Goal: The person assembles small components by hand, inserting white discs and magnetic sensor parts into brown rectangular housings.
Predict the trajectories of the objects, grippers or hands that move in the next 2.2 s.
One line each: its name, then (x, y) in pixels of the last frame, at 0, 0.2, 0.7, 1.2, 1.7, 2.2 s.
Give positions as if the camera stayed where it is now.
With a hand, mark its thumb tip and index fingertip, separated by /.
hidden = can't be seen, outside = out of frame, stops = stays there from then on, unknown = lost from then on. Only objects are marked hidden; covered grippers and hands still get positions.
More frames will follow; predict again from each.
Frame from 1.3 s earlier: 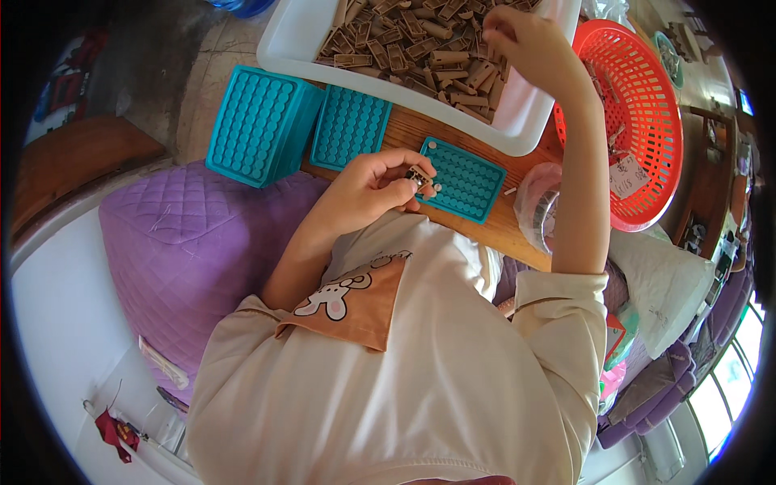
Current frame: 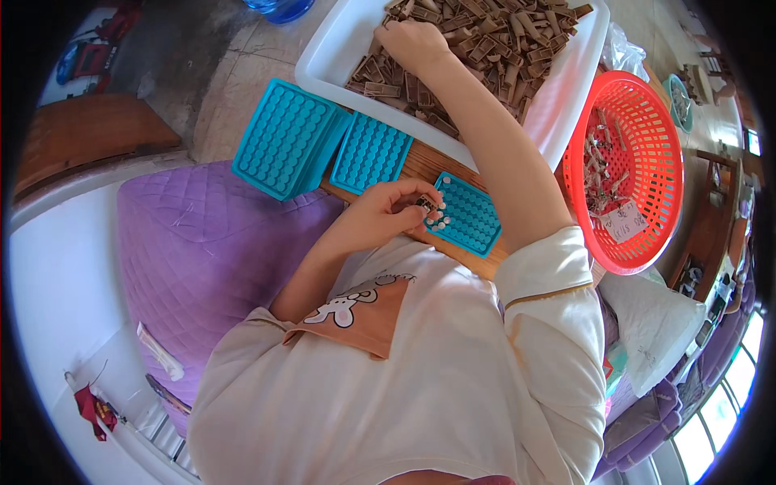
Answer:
brown housing half with white discs and sensor: (426, 204) (421, 203) (430, 200) (445, 166) (458, 174) (480, 197)
brown housing cover half: hidden hidden (503, 39) (512, 153) (473, 181) (505, 206)
left hand: (423, 214)/(437, 205) (420, 214)/(434, 203) (429, 210)/(444, 192) (431, 160)/(446, 130) (466, 199)/(470, 150) (484, 219)/(489, 167)
right hand: (396, 42)/(388, 36) (412, 47)/(409, 45) (508, 17)/(491, 10) (539, 164)/(524, 143) (484, 201)/(484, 179) (497, 227)/(502, 201)

